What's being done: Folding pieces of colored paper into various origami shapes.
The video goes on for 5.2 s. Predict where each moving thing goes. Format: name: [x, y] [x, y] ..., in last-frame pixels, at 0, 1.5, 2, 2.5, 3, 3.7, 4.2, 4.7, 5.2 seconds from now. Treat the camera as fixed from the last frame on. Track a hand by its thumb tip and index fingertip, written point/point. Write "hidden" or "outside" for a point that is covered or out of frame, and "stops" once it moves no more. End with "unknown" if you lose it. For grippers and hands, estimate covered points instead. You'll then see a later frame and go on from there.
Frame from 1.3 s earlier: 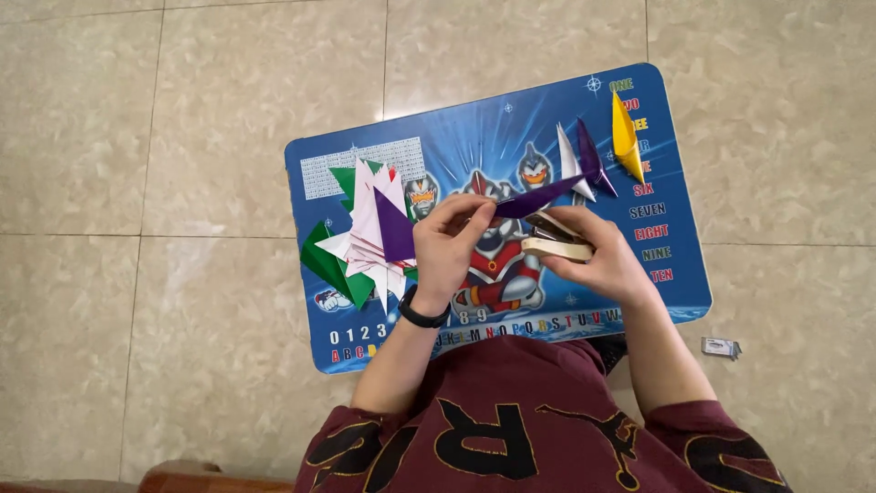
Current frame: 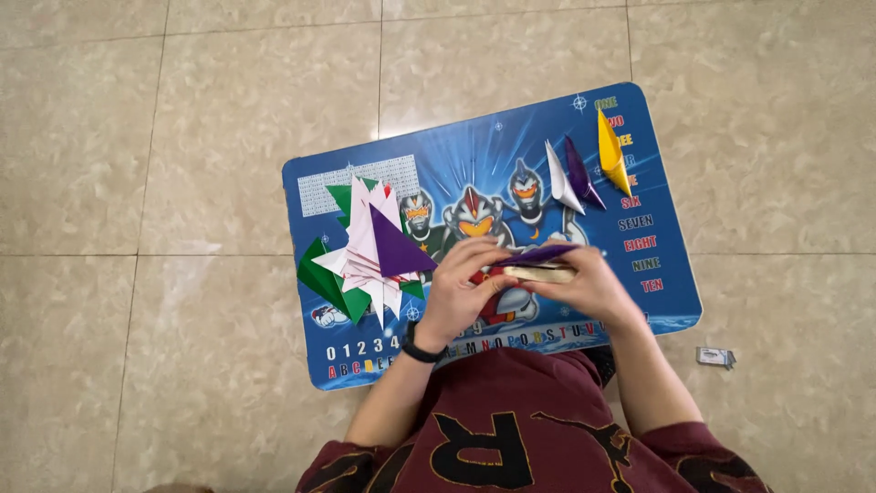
folded purple origami piece: [537, 255] [533, 246] [534, 252] [509, 264] [477, 274] [486, 261] [505, 243] [486, 256] [477, 253]
cream stapler: [539, 273] [523, 283] stops
left hand: [512, 283]/[507, 257] [501, 284]/[502, 266] [495, 279]/[498, 273] [493, 272]/[500, 258] [461, 246]/[474, 248] [426, 240]/[440, 236] [504, 271]/[494, 253] [509, 280]/[512, 278] [498, 275]/[502, 280]
right hand: [527, 287]/[528, 259] [519, 280]/[527, 276] [518, 282]/[520, 270] [504, 302]/[510, 291] [485, 315]/[497, 304] [502, 295]/[502, 257] [522, 269]/[531, 257] [520, 279]/[523, 269] [603, 200]/[607, 192]

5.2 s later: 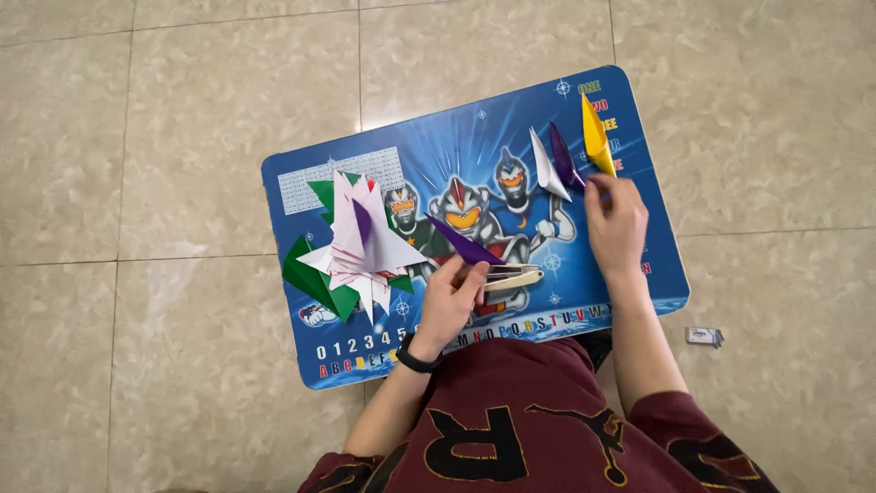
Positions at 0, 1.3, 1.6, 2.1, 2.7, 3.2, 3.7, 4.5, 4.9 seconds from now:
folded purple origami piece: [464, 244] [474, 230] [486, 238] [476, 254] [472, 240] [475, 238] [516, 193] [574, 166] [574, 166]
folded purple origami piece: [564, 160] [499, 231] [493, 236] [483, 252] [477, 237] [477, 236] [518, 192] [575, 165] [575, 165]
left hand: [486, 266]/[490, 270] [502, 257]/[499, 264] [504, 266]/[508, 268] [510, 278]/[505, 287] [501, 270]/[502, 274] [483, 258]/[487, 276] [494, 255]/[495, 227] [422, 248]/[404, 220] [419, 252]/[402, 232]
right hand: [589, 185]/[594, 177] [518, 258]/[521, 221] [518, 259]/[515, 229] [515, 274]/[507, 245] [506, 273]/[499, 237] [524, 256]/[522, 245] [554, 234]/[554, 228] [593, 191]/[598, 186] [626, 178]/[633, 174]

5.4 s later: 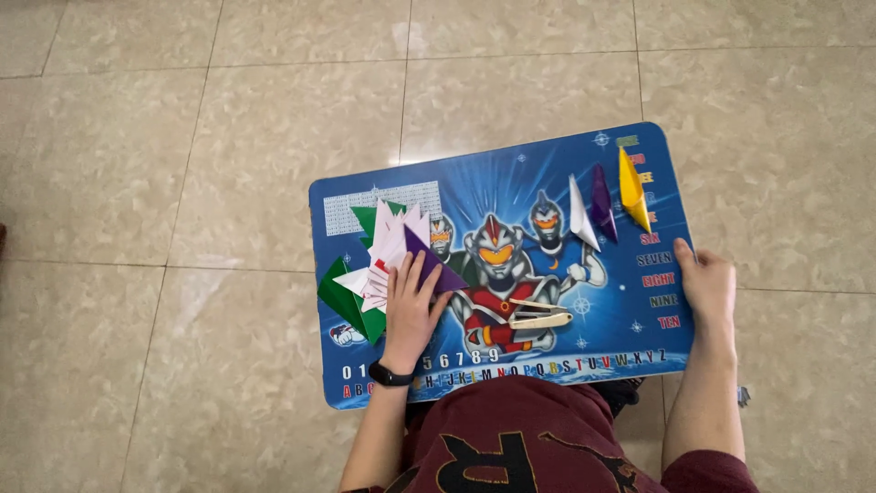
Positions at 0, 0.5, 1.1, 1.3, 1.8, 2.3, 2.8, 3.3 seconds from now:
blue cartoon lap table: [502, 267] [502, 267] [502, 267] [502, 267] [523, 258] [516, 230] [517, 228] [512, 240]
left hand: [449, 291]/[436, 265] [448, 287]/[443, 263] [318, 288]/[283, 285] [328, 285]/[332, 285] [338, 270]/[339, 263] [339, 240]/[338, 237] [357, 235]/[348, 235] [356, 256]/[337, 247]
right hand: [678, 243]/[681, 258] [691, 258]/[690, 281] [697, 268]/[693, 283] [692, 262]/[689, 280] [720, 247]/[718, 266] [708, 223]/[708, 239] [703, 231]/[706, 244] [698, 238]/[717, 226]

